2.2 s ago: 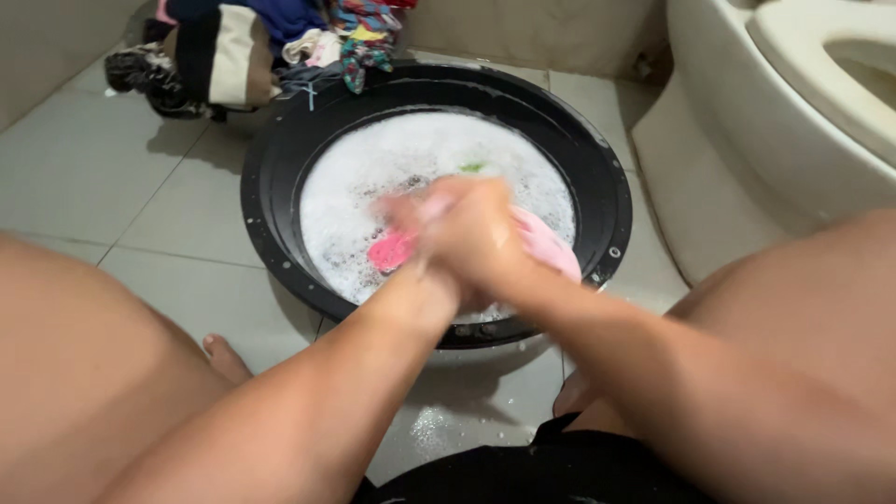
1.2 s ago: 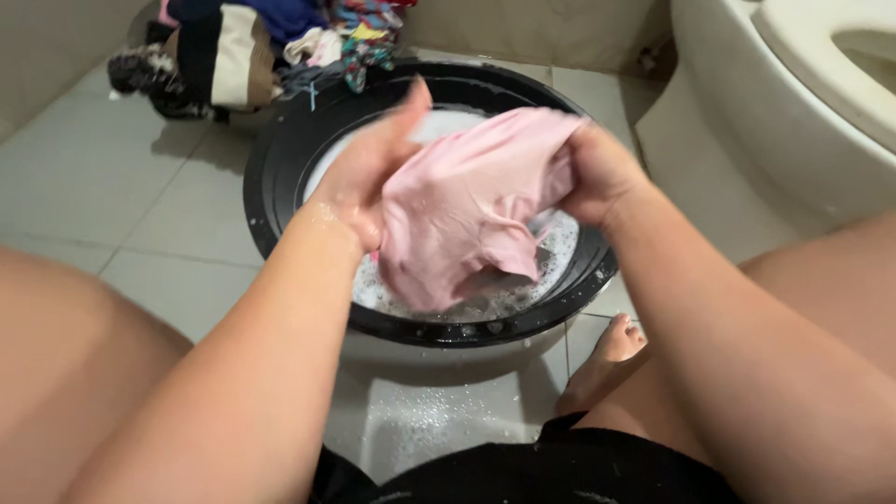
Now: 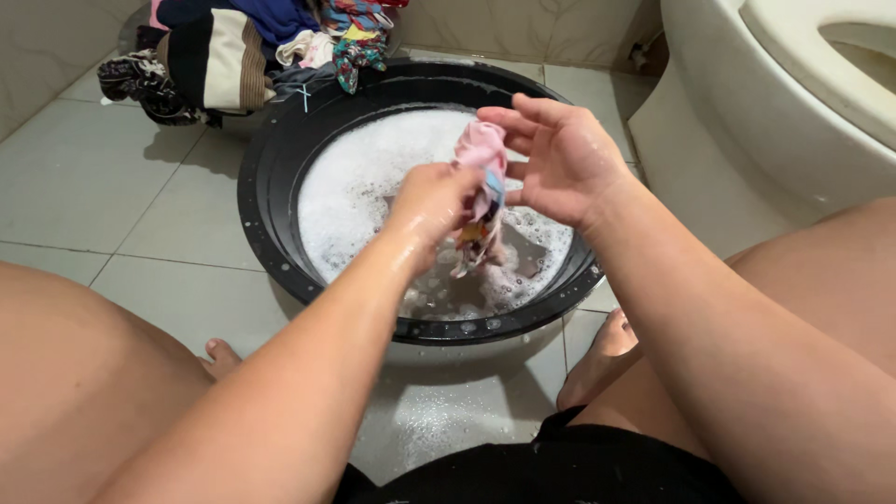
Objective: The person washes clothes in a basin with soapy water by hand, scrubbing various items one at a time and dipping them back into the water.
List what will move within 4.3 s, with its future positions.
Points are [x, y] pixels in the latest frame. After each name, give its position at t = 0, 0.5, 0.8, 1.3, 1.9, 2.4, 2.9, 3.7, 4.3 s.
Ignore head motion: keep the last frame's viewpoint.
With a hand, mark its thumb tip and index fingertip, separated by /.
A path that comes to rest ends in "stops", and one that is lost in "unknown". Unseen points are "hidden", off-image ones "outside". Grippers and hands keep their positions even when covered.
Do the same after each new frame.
light pink printed garment: [479, 193] [497, 188] [426, 188] [448, 172] [504, 242] [502, 202] [517, 203] [467, 212] [501, 293]
left hand: [476, 166]/[478, 184] [478, 176]/[500, 196] [382, 76]/[405, 87] [344, 74]/[381, 87] [489, 203]/[504, 200] [492, 128]/[500, 156] [514, 148]/[512, 155] [452, 90]/[459, 110] [488, 169]/[516, 197]
right hand: [524, 99]/[486, 114] [574, 53]/[525, 79] [505, 167]/[504, 172] [478, 197]/[468, 192] [471, 150]/[471, 161] [527, 138]/[528, 148] [541, 76]/[509, 116] [501, 160]/[495, 171] [449, 137]/[476, 168]

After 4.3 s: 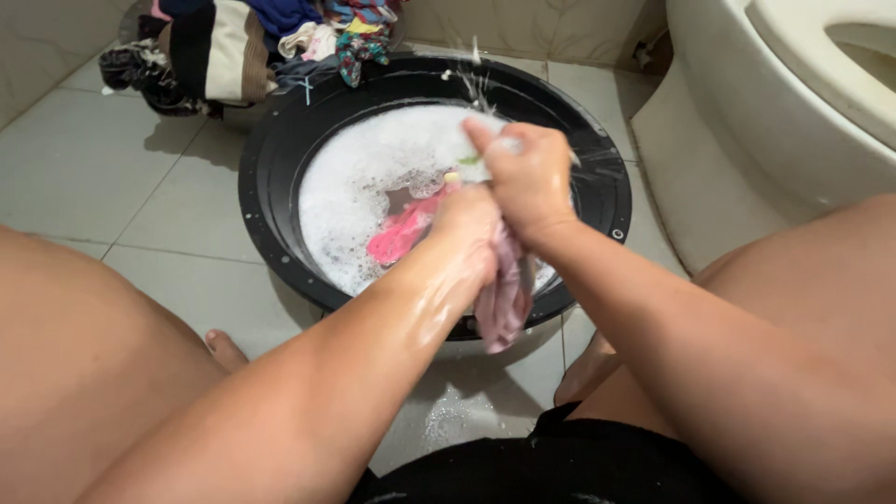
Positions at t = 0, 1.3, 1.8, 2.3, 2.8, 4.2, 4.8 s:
light pink printed garment: [503, 287] [507, 206] [485, 184] [376, 242] [393, 261] [505, 264] [471, 150]
left hand: [491, 162]/[519, 190] [445, 184]/[479, 176] [466, 174]/[490, 189] [425, 227]/[420, 242] [442, 269]/[436, 276] [508, 197]/[530, 222] [391, 142]/[403, 155]
right hand: [453, 128]/[479, 161] [420, 193]/[427, 201] [401, 203]/[425, 232] [530, 220]/[533, 227] [446, 231]/[445, 251] [510, 151]/[519, 177] [512, 133]/[495, 132]

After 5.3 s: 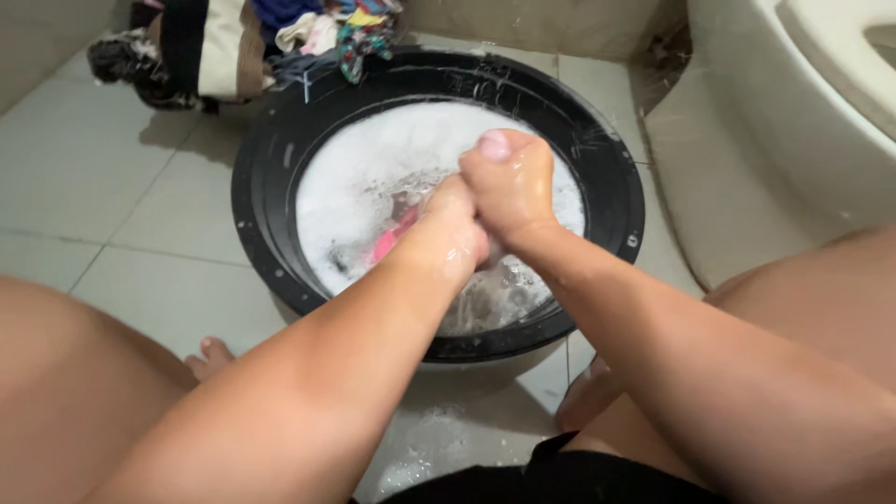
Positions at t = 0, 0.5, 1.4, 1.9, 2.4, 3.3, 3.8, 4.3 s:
light pink printed garment: [490, 210] [455, 229] hidden hidden hidden hidden hidden hidden
bright pink garment with dark trim: [395, 238] [395, 238] [395, 238] [424, 211] [444, 233] [476, 251] [475, 283] [485, 285]
left hand: [482, 153]/[505, 172] [430, 201]/[438, 207] [370, 193]/[338, 197] [437, 270]/[427, 254] [439, 245]/[443, 261] [477, 190]/[482, 191] [433, 258]/[439, 268] [441, 273]/[438, 287]
right hand: [475, 153]/[476, 160] [470, 197]/[473, 219] [451, 106]/[451, 109] [471, 269]/[462, 257] [498, 273]/[505, 277] [468, 95]/[483, 127] [508, 224]/[509, 234] [496, 282]/[496, 293]

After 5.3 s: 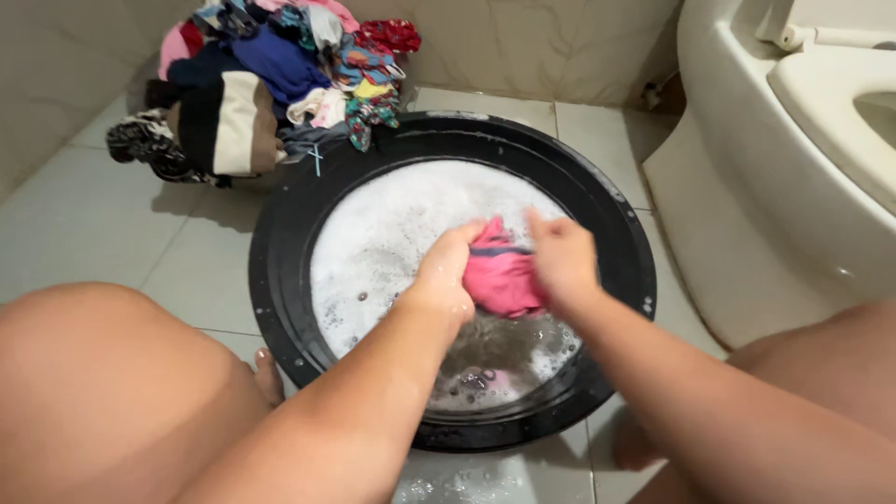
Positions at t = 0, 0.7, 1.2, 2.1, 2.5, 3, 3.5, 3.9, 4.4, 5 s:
bright pink garment with dark trim: [501, 274] [508, 240] [531, 310] [451, 324] [413, 296] [454, 296] [511, 292] [431, 290] [530, 303] [477, 268]
left hand: [475, 219]/[491, 225] [409, 185]/[435, 182] [510, 254]/[527, 269] [438, 329]/[432, 340] [451, 280]/[456, 294] [500, 257]/[508, 286] [506, 244]/[515, 251] [486, 267]/[511, 270] [553, 251]/[553, 269] [477, 255]/[495, 267]
right hand: [520, 209]/[523, 235] [584, 229]/[547, 244] [494, 223]/[509, 249] [489, 378]/[503, 380] [397, 289]/[405, 297] [438, 272]/[448, 290] [530, 213]/[509, 233] [394, 272]/[437, 290] [533, 229]/[515, 264] [453, 255]/[478, 261]

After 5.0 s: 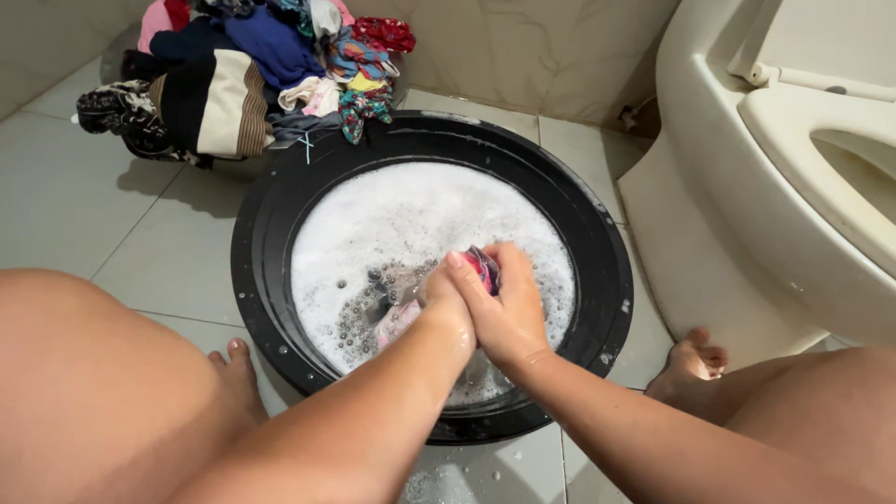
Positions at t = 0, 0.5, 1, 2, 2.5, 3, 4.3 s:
light pink printed garment: [398, 322] [407, 330] [413, 335] hidden hidden hidden hidden
bright pink garment with dark trim: [480, 270] [485, 355] [311, 65] stops
green garment with pale lining: [494, 274] [494, 274] [494, 274] [494, 274] [489, 265] [544, 293] [539, 283]
left hand: [474, 260]/[490, 273] [415, 291]/[409, 307] [390, 311]/[378, 329] [440, 400]/[425, 398] [454, 302]/[441, 322] [516, 237]/[522, 263] [534, 216]/[539, 217]
right hand: [461, 255]/[482, 263] [468, 298]/[473, 317] [444, 7]/[425, 20] [518, 325]/[525, 288] [452, 294]/[468, 295] [499, 241]/[511, 257] [500, 362]/[480, 338]

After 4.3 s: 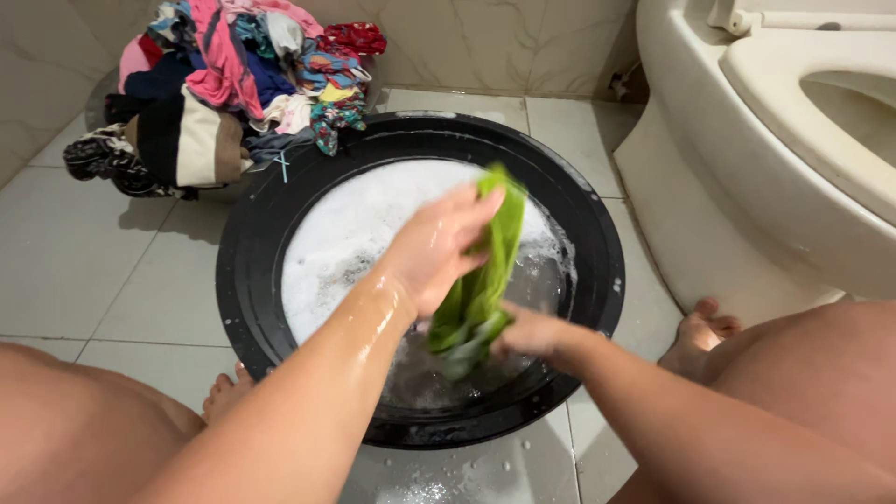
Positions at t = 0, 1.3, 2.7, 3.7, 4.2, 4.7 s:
green garment with pale lining: [480, 273] [492, 332] [467, 275] [476, 269] [476, 305] [437, 281]
left hand: [494, 198]/[504, 197] [470, 244]/[486, 257] [472, 132]/[466, 184] [459, 230]/[472, 227] [450, 213]/[465, 238] [416, 175]/[453, 191]
right hand: [497, 352]/[477, 329] [464, 237]/[474, 262] [483, 298]/[472, 257] [520, 250]/[517, 243] [516, 248]/[517, 238] [481, 321]/[477, 304]

